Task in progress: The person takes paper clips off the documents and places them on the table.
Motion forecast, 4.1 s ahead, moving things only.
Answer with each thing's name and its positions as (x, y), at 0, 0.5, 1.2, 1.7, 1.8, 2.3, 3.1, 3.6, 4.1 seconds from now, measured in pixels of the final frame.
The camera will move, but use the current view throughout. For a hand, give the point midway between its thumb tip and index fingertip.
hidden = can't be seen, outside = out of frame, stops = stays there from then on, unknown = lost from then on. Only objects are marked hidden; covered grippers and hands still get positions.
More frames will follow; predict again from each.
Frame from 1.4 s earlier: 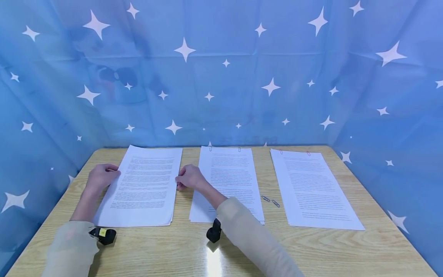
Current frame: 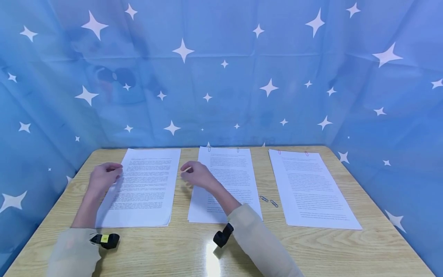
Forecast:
left hand: (125, 168) (138, 167) (163, 164) (180, 167) (183, 167) (193, 170) (202, 176) (204, 180) (203, 179)
right hand: (186, 173) (192, 168) (215, 163) (239, 161) (243, 161) (257, 164) (260, 176) stops

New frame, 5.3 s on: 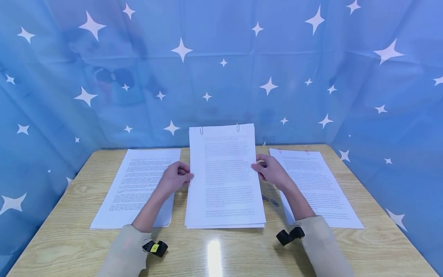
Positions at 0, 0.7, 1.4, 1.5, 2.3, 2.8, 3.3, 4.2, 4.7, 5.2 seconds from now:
green paper clip: (237, 128) (233, 124) (239, 123) (240, 123) (250, 130) (257, 138) (259, 140) (260, 140) (268, 136) (279, 133)
green paper clip: (201, 131) (194, 127) (192, 126) (192, 126) (198, 130) (204, 135) (206, 136) (206, 136) (204, 134) (200, 132)
left hand: (196, 173) (194, 161) (192, 161) (192, 160) (196, 161) (198, 163) (199, 163) (199, 163) stops
right hand: (257, 165) (255, 165) (255, 166) (255, 162) (269, 138) (267, 137) (268, 138) (270, 136) (279, 133) (291, 130)

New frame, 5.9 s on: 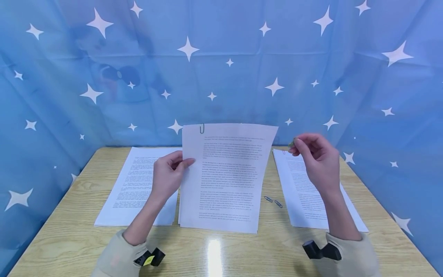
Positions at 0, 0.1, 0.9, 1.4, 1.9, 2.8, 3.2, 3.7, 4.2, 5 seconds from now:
green paper clip: (291, 144) (290, 147) (278, 169) (276, 186) (270, 198) (269, 206) stops
right hand: (301, 142) (300, 144) (285, 167) (280, 184) (276, 197) (272, 205) (273, 199) (279, 182) (281, 166) (277, 147)

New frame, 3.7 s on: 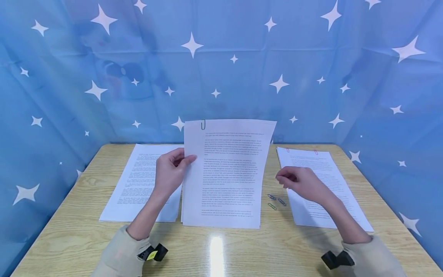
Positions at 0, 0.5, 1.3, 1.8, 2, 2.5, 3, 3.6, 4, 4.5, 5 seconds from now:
stack of printed white papers: (224, 173) (224, 173) (224, 175) (224, 176) (225, 177) (226, 180) (225, 182) (226, 184) stops
green paper clip: (204, 125) (203, 125) (205, 127) (209, 129) (210, 130) (213, 133) (217, 134) (219, 138) (221, 137) (227, 133) (237, 127)
right hand: (283, 181) (285, 165) (281, 145) (273, 136) (269, 135) (252, 133) (235, 131) (226, 135) (228, 134) (234, 130) (245, 125)

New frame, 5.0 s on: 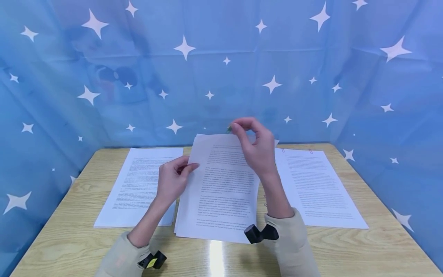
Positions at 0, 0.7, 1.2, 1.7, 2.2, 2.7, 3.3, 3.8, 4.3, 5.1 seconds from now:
green paper clip: (230, 129) (242, 137) (251, 146) (257, 154) (266, 165) (275, 181) (279, 198) (278, 208) stops
right hand: (237, 126) (249, 133) (258, 142) (264, 151) (273, 163) (280, 179) (283, 196) (284, 205) (283, 207) (286, 185)

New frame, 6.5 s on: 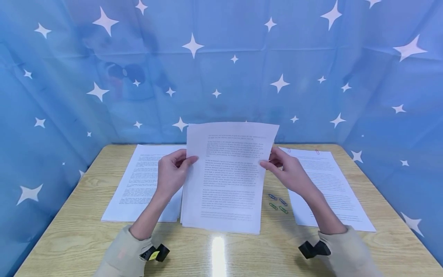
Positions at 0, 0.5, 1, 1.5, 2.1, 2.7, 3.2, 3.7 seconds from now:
left hand: (202, 157) (202, 155) (204, 155) (205, 154) (204, 160) (204, 164) (204, 166) (202, 168)
right hand: (266, 160) (266, 170) (268, 169) (265, 166) (263, 164) (259, 168) stops

